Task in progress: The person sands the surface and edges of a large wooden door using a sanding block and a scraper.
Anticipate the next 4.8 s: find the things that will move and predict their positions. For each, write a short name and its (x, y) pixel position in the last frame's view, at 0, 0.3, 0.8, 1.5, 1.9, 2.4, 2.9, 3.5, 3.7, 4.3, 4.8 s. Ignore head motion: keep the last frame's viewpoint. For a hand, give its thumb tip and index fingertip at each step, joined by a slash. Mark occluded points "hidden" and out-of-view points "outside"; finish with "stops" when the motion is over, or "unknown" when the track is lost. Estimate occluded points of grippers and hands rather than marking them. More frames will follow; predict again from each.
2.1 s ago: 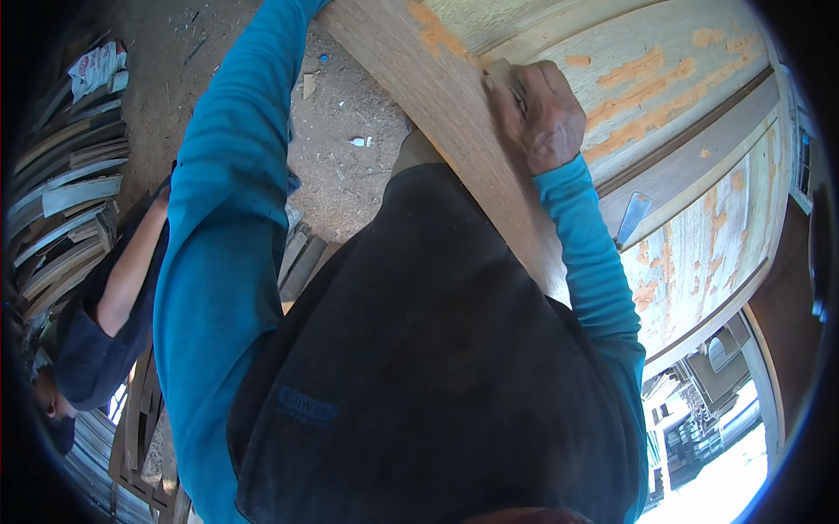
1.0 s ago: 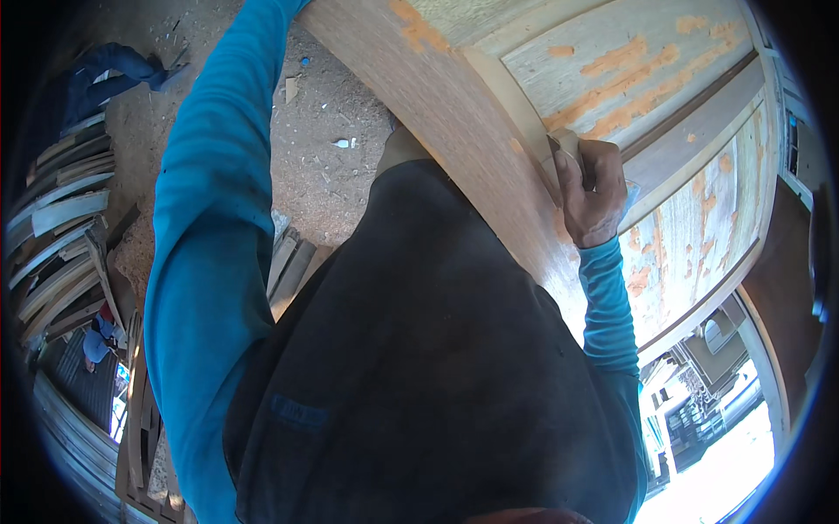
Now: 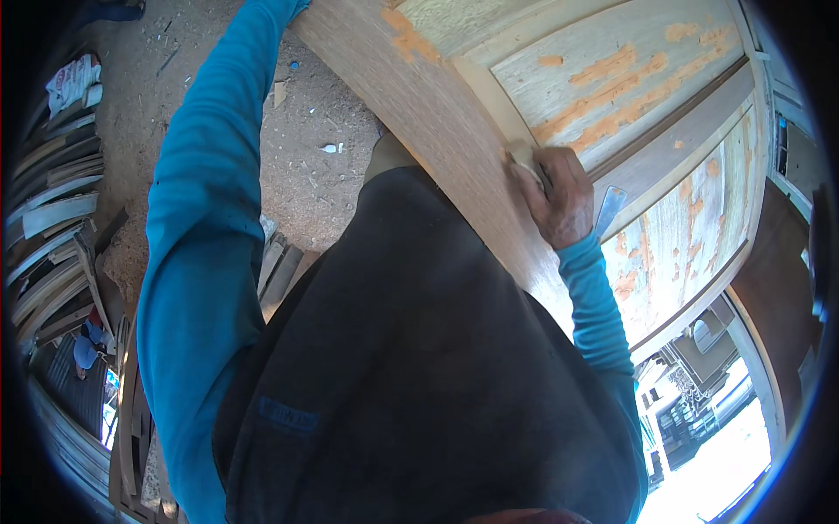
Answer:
folded sandpaper block: (523, 157) (469, 74) (478, 92) (531, 158) (507, 184) outside hidden hidden hidden hidden outside
metal scraper with wooden handle: (607, 216) (607, 216) (607, 216) (607, 216) (607, 216) (598, 201) (480, 88) (508, 69) (518, 63) (640, 180) (625, 219)
left hand: outside outside outside outside (498, 197)/(502, 160) outside outside outside outside outside outside
right hand: (514, 162)/(532, 152) (464, 88)/(488, 81) (468, 99)/(493, 97) (532, 159)/(546, 157) (564, 200)/(574, 189) (592, 213)/(600, 201) (499, 112)/(497, 99) (494, 113)/(487, 94) (518, 94)/(518, 78) (634, 203)/(643, 183) (613, 239)/(626, 215)

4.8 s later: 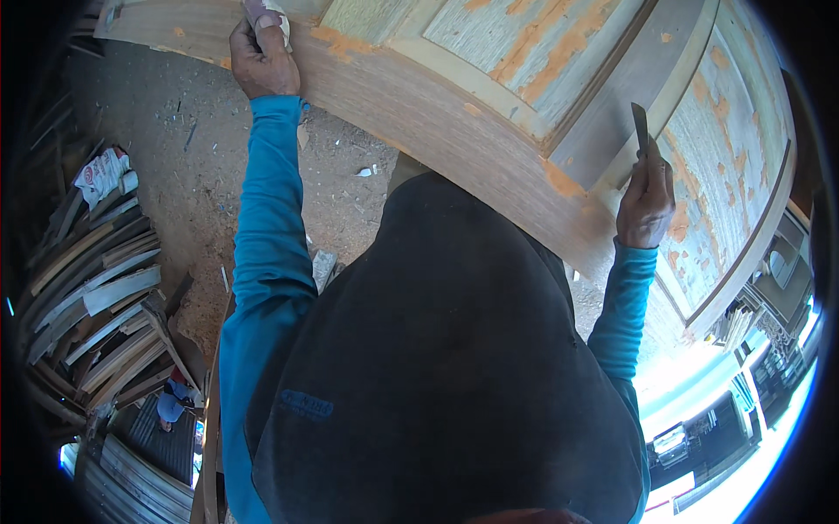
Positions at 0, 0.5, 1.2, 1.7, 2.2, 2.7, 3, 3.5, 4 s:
folded sandpaper block: (266, 18) (392, 92) (556, 152) (533, 132) (512, 118) (453, 78) (500, 104) (491, 100) (410, 51)
metal scraper with wooden handle: (642, 138) (630, 154) stops
left hand: (265, 20)/(260, 12) (385, 93)/(382, 69) (243, 43)/(237, 36) (253, 36)/(244, 31) (254, 35)/(250, 31) (263, 26)/(261, 22) (257, 28)/(259, 23) stops
right hand: (639, 165)/(641, 133) (613, 171)/(631, 142) (571, 174)/(575, 145) (553, 159)/(551, 123) (518, 133)/(519, 107) (449, 84)/(452, 64) (503, 116)/(499, 90) (498, 111)/(493, 82) (439, 74)/(428, 45)

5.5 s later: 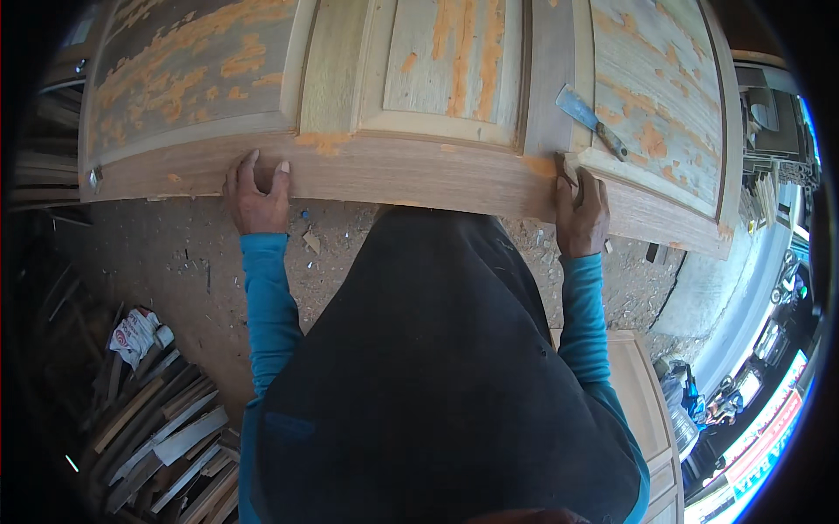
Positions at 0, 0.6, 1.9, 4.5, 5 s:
folded sandpaper block: (568, 168) (527, 171) hidden hidden hidden
left hand: (280, 167)/(255, 150) (273, 154)/(243, 136) (208, 36)/(199, 33) stops
right hand: (569, 182)/(587, 169) (522, 181)/(541, 148) outside outside outside

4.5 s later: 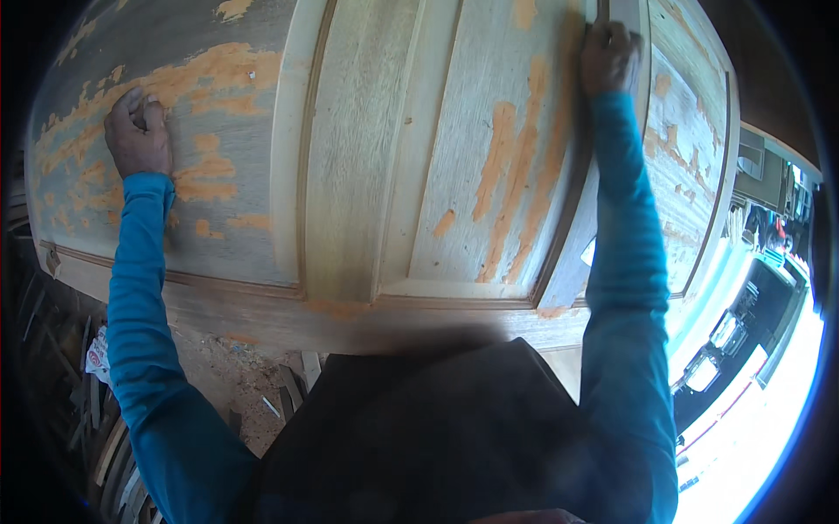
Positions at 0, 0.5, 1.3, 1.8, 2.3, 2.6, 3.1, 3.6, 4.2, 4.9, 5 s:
folded sandpaper block: hidden hidden hidden hidden hidden (580, 112) (575, 127) (558, 266) hidden hidden hidden
left hand: (151, 97)/(137, 89) (149, 97)/(134, 88) (159, 75)/(142, 65) (156, 80)/(139, 70) (154, 85)/(138, 78) (142, 108)/(127, 102) (150, 90)/(133, 85) (157, 79)/(140, 71) (148, 104)/(135, 95) (150, 103)/(138, 92) (151, 99)/(139, 89)
right hand: (596, 24)/(598, 24) outside (580, 140)/(586, 137) (583, 138)/(586, 134) (597, 85)/(598, 82) (585, 117)/(586, 112) (572, 125)/(578, 116) (557, 264)/(564, 256) (592, 59)/(597, 56) (598, 7)/(602, 7) outside

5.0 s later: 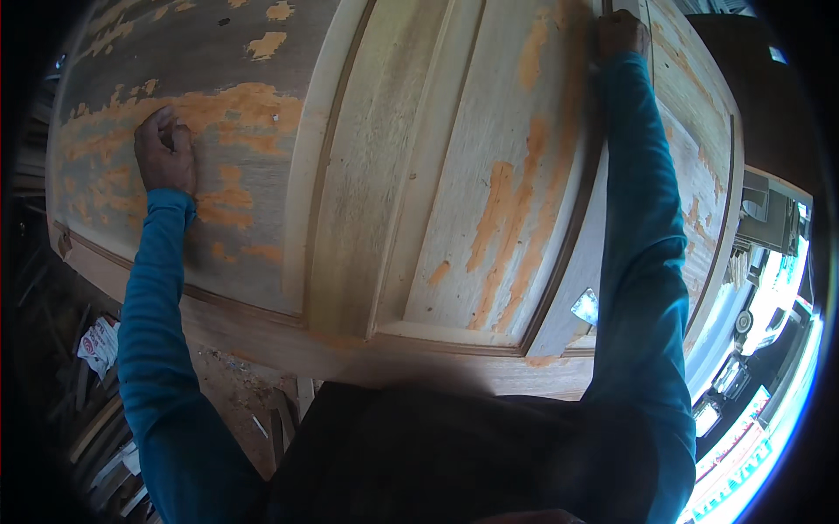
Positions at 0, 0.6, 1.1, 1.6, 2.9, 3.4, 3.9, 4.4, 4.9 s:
folded sandpaper block: hidden hidden hidden (247, 297) (173, 101) (70, 218) (87, 234) (97, 227) (104, 275)
metal scraper with wooden handle: (587, 308) (587, 308) (587, 308) (596, 291) (521, 190) (553, 182) (410, 153) (247, 161) (158, 201)
left hand: (178, 121)/(167, 108) (190, 113)/(175, 99) (419, 382)/(418, 342) (270, 306)/(240, 284) (177, 103)/(155, 98) (79, 217)/(70, 222) (96, 237)/(84, 240) (105, 235)/(95, 225) (108, 276)/(100, 264)
right hand: (601, 19)/(606, 18) (567, 199)/(572, 192) (430, 356)/(435, 332) (603, 316)/(628, 310) (526, 237)/(546, 223) (554, 227)/(572, 219) (414, 202)/(450, 187) (245, 229)/(281, 221) (160, 243)/(172, 224)

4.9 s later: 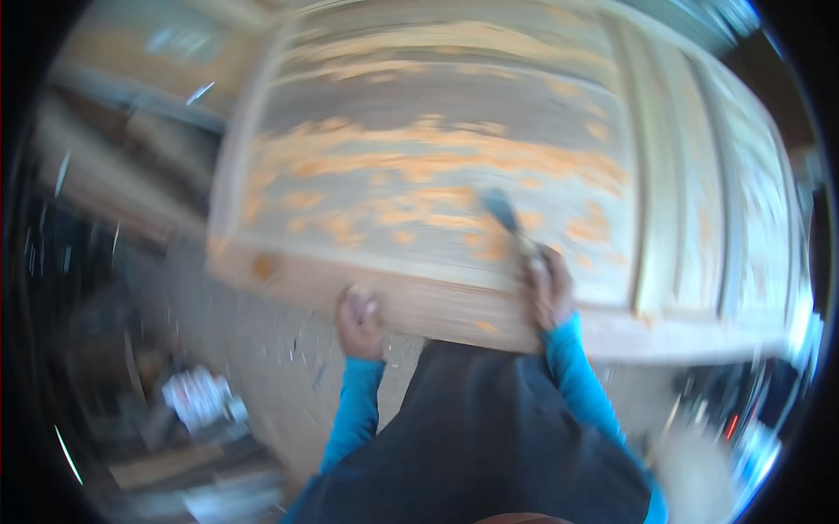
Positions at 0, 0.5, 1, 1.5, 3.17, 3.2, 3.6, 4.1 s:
folded sandpaper block: (359, 301) (390, 264) (363, 284) (373, 382) hidden hidden hidden hidden
metal scraper with wooden handle: (513, 228) (581, 267) (605, 332) (586, 337) (231, 245) (225, 242) (197, 283) (183, 315)
left hand: (369, 302)/(352, 288) (405, 272)/(390, 250) (384, 288)/(368, 270) (381, 383)/(373, 367) (381, 407)/(396, 414) (380, 406)/(395, 412) (336, 414)/(346, 418) (331, 420)/(348, 419)
right hand: (535, 260)/(533, 249) (584, 269)/(574, 263) (601, 318)/(592, 304) (557, 314)/(552, 300) (261, 225)/(265, 222) (255, 227)/(260, 223) (225, 260)/(229, 266) (201, 292)/(209, 297)

